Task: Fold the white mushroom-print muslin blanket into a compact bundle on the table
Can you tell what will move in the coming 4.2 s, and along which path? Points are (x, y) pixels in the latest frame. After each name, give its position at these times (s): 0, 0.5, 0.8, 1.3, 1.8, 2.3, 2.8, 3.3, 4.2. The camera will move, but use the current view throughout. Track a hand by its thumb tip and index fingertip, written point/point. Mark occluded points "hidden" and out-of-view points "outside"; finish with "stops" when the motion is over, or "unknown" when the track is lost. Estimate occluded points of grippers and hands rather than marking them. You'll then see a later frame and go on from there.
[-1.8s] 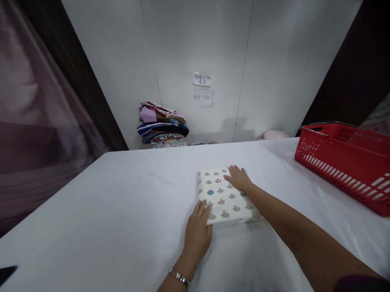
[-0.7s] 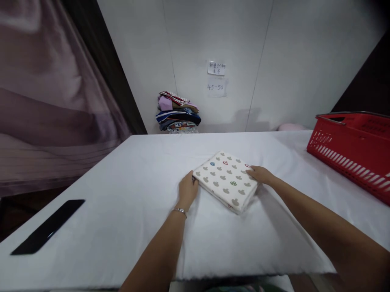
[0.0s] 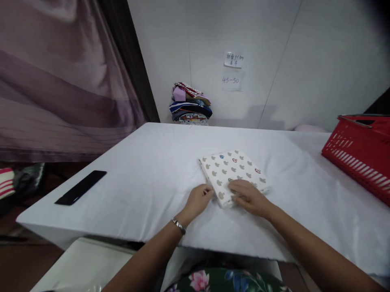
left hand: (211, 190)/(213, 192) (223, 205)/(225, 208) (222, 206)/(216, 192) (224, 204)/(220, 200) (217, 201)/(215, 195) (226, 197)/(223, 195) (230, 197)/(226, 196) (227, 201)/(225, 199) (223, 196)/(215, 193)
right hand: (237, 196)/(229, 185) (231, 206)/(224, 193) (236, 203)/(226, 193) (235, 206)/(224, 195) (233, 204)/(223, 196) (235, 201)/(228, 190) (233, 200)/(226, 189) (233, 202)/(224, 195) (265, 180)/(268, 183)

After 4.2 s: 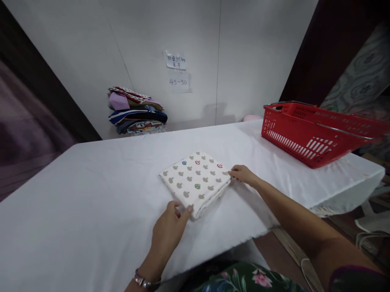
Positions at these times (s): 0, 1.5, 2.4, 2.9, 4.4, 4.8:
left hand: (191, 206)/(184, 207) (205, 199)/(209, 196) (208, 202)/(211, 204) (214, 199)/(214, 189) (187, 177)/(180, 170) (169, 175)/(156, 173)
right hand: (228, 173)/(231, 175) (226, 183)/(221, 183) (227, 186)/(219, 185) (223, 191)/(219, 194) (200, 167)/(200, 158) (208, 165)/(209, 156)

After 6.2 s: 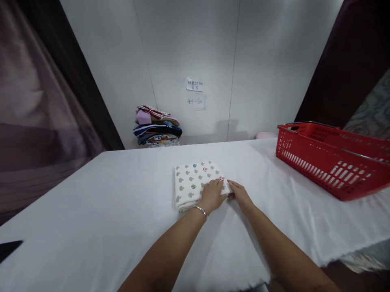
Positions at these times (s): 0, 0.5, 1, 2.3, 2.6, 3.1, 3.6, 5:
white mushroom-print muslin blanket: (200, 185) (201, 183) (200, 184) (199, 183) (199, 184) (202, 185) (202, 184) (184, 189)
left hand: (227, 195)/(224, 183) (215, 178)/(217, 181) (224, 194)/(225, 183) (221, 191)/(223, 186) (220, 193)/(224, 187) (224, 197)/(226, 188) (186, 190)/(179, 186) (211, 189)/(211, 181)
right hand: (228, 183)/(226, 181) (226, 186)/(225, 182) (227, 188)/(226, 184) (225, 189)/(223, 184) (226, 188)/(224, 188) (225, 183)/(224, 186) (225, 185)/(225, 183) (220, 181)/(216, 179)

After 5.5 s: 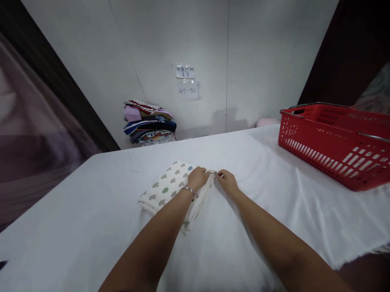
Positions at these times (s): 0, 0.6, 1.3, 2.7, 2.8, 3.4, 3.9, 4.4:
left hand: (207, 173)/(207, 177) (208, 172)/(208, 177) (208, 172)/(208, 178) (183, 169)/(180, 166) (183, 169)/(180, 166) (182, 168)/(180, 164) (183, 167)/(180, 166) (187, 168)/(184, 163)

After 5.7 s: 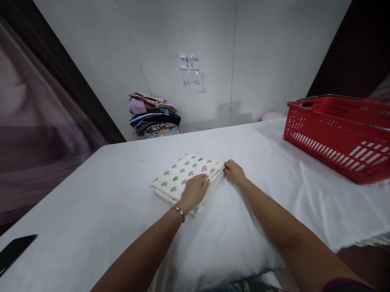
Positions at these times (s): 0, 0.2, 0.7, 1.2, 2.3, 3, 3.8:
left hand: (208, 179)/(210, 181) (208, 179)/(210, 179) (207, 179)/(209, 177) (212, 184)/(211, 180) (206, 185)/(209, 183) (191, 176)/(189, 172) (196, 180)/(193, 176)
right hand: (225, 169)/(222, 169) (225, 169)/(221, 167) (223, 169)/(219, 169) (222, 170)/(220, 171) (223, 171)/(220, 173) (221, 184)/(219, 185) (212, 188)/(212, 192)

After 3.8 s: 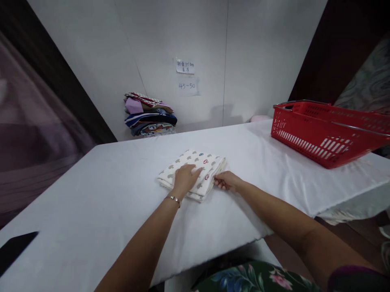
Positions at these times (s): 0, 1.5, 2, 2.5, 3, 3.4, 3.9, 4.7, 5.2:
left hand: (200, 169)/(196, 167) (206, 176)/(204, 180) stops

